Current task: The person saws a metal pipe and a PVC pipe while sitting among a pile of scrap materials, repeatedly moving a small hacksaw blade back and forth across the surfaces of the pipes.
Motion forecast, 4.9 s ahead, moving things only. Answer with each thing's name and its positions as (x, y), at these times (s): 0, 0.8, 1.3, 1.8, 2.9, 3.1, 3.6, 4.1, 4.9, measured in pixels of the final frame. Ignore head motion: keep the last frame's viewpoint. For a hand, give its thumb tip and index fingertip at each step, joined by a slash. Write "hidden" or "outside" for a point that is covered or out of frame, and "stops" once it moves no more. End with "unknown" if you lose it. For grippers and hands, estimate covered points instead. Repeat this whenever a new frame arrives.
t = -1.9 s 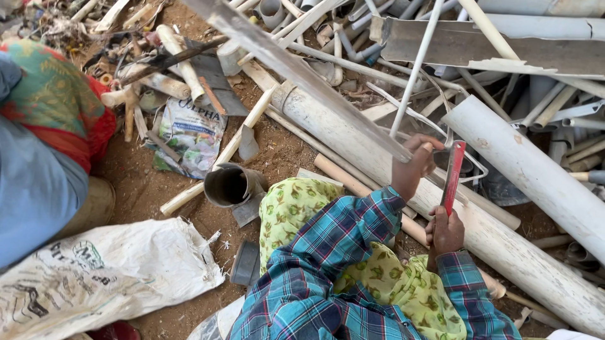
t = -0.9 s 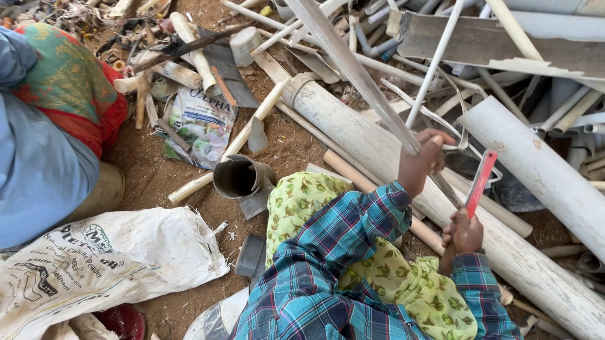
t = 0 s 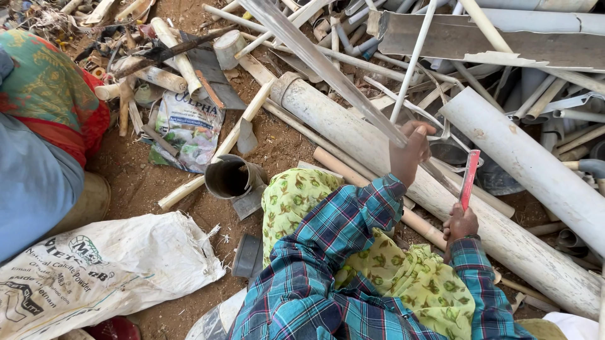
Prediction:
long grey plastic strip: (336, 77) (332, 78) (338, 80) (335, 77) (362, 74) (368, 75) (365, 75) (344, 74) (361, 75)
red hacksaw blade tool: (469, 180) (467, 183) (468, 184) (465, 182) (454, 172) (462, 188) (465, 186) (463, 176) (465, 179)
left hand: (424, 127)/(432, 131) (423, 127)/(430, 131) (424, 129)/(433, 134) (421, 128)/(428, 133) (439, 139)/(446, 147) (447, 144)/(453, 154) (445, 142)/(452, 151) (432, 131)/(439, 136) (441, 138)/(449, 146)

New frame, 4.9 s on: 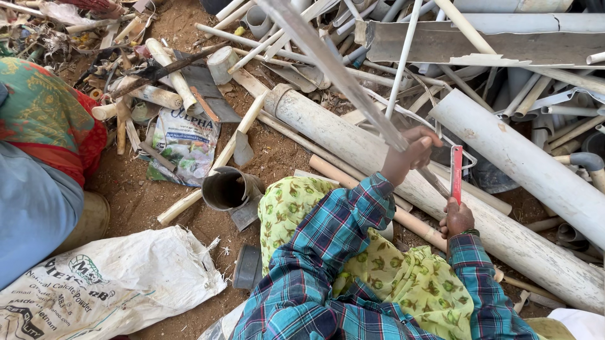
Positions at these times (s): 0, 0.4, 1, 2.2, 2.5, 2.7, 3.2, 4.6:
long grey plastic strip: (345, 80) (340, 81) (329, 83) (323, 84) (348, 84) (335, 81) (335, 80) (348, 80)
red hacksaw blade tool: (457, 176) (456, 182) (454, 172) (458, 169) (450, 164) (459, 172) (461, 174) (458, 178)
left hand: (428, 137)/(436, 145) (428, 138)/(436, 147) (412, 127)/(420, 131) (410, 124)/(417, 127) (421, 129)/(430, 132) (417, 126)/(427, 130) (418, 127)/(427, 130) (428, 131)/(436, 138)

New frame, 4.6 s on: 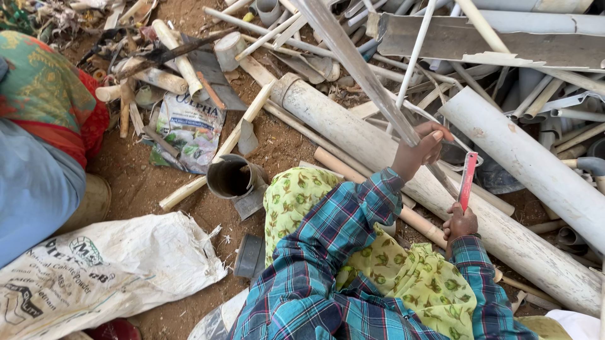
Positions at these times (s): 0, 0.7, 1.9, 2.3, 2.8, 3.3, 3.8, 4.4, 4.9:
long grey plastic strip: (364, 76) (347, 63) (380, 73) (358, 70) (346, 70) (341, 70) (330, 70) (315, 69) (312, 67)
red hacksaw blade tool: (467, 181) (447, 168) (453, 165) (452, 169) (447, 160) (454, 165) (460, 179) stops
left hand: (442, 132)/(449, 139) (418, 115)/(428, 121) (446, 138)/(453, 146) (429, 122)/(436, 128) (421, 122)/(429, 124) (423, 120)/(431, 123) (414, 117)/(421, 119) (403, 113)/(409, 116) (402, 112)/(407, 113)
right hand: (453, 200)/(443, 206) (442, 196)/(433, 203) stops

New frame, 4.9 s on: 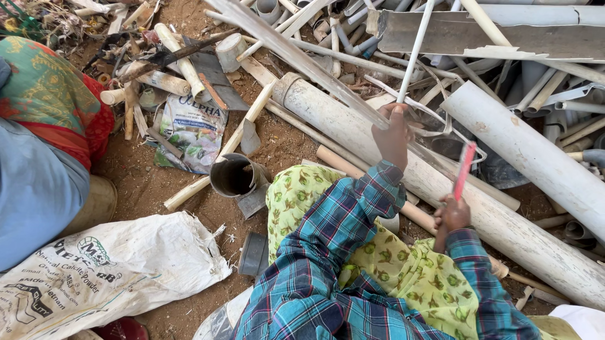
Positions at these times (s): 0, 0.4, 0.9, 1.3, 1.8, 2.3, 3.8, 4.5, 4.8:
long grey plastic strip: (307, 66) (308, 67) (323, 67) (334, 66) (340, 66) (327, 70) (342, 95) (322, 112) (327, 115)
red hacksaw blade tool: (463, 173) (466, 176) (460, 174) (463, 179) (460, 174) (458, 175) (433, 182) (448, 178) (444, 168)
left hand: (399, 107)/(405, 108) (401, 108)/(407, 110) (410, 114)/(418, 115) (414, 112)/(422, 115) (416, 114)/(423, 117) (417, 120)/(425, 123) (411, 140)/(414, 150) (390, 129)/(397, 139) (400, 134)/(404, 147)
right hand: (445, 191)/(438, 197) (446, 192)/(439, 197) (444, 191)/(436, 199) (446, 196)/(437, 202) (444, 191)/(435, 198) (444, 195)/(434, 200) (429, 206)/(440, 192) (434, 200)/(446, 187) (436, 199)/(449, 183)

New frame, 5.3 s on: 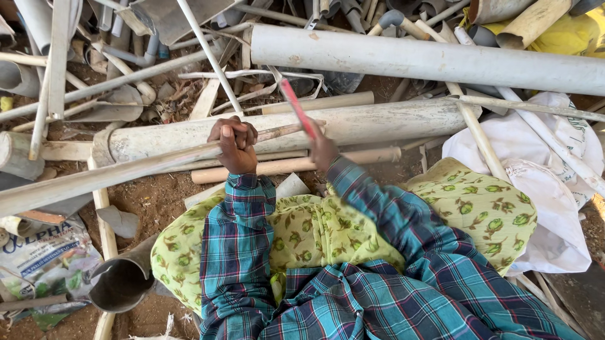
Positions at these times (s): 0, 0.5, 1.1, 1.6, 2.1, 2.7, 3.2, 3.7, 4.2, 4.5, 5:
long grey plastic strip: (123, 173) (122, 168) (113, 177) (117, 177) (107, 173) (114, 167) (126, 172) (123, 162) (130, 163) (127, 165) (127, 157)
red hacksaw blade tool: (299, 110) (316, 113) (302, 107) (303, 112) (281, 128) (303, 118) (288, 121) (291, 111) (304, 110) (291, 117) (282, 115)
left hand: (225, 127)/(242, 132) (228, 127)/(246, 132) (204, 131)/(222, 126) (190, 131)/(208, 120) (195, 127)/(202, 129) (191, 127)/(201, 126) (205, 131)/(223, 129) (207, 126)/(225, 129) (214, 124)/(233, 127) stops
right hand: (308, 140)/(308, 120) (317, 139)/(318, 121) (310, 140)/(313, 118) (308, 144)/(310, 123) (301, 149)/(299, 131) (309, 142)/(312, 123) (302, 140)/(305, 113) (311, 141)/(311, 121) (315, 138)/(316, 120) (308, 140)/(310, 122) (308, 143)/(307, 124)

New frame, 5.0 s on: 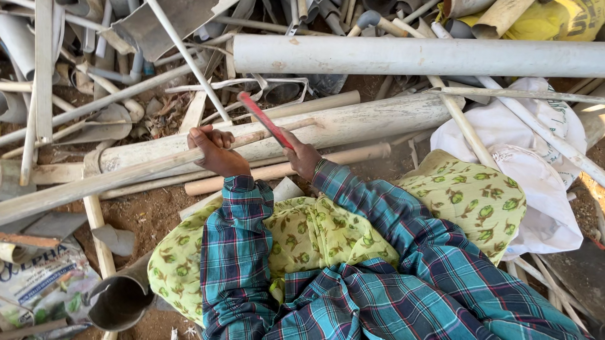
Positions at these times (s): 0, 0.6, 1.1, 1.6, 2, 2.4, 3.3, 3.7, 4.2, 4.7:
long grey plastic strip: (109, 178) (98, 187) (96, 194) (91, 194) (85, 197) (73, 185) (95, 183) (96, 182) (96, 182) (82, 185)
red hacksaw blade tool: (266, 122) (275, 124) (288, 124) (304, 123) (268, 126) (281, 117) (271, 130) (264, 133) (268, 132) (268, 128)
left hand: (192, 135)/(211, 136) (188, 136)/(205, 135) (182, 142)/(197, 140) (189, 139)/(205, 138) (188, 139)/(204, 138) (188, 136)/(202, 134) (191, 138)/(197, 138) (191, 138)/(197, 139) (193, 134)/(198, 134) (199, 134)/(203, 132)
right hand: (294, 147)/(291, 129) (287, 151)/(287, 127) (299, 146)/(297, 126) (302, 144)/(305, 126) (281, 156)/(280, 135) (293, 148)/(295, 127) (289, 154)/(287, 131) (285, 158)/(283, 134) (291, 153)/(289, 132) (285, 156)/(281, 133)

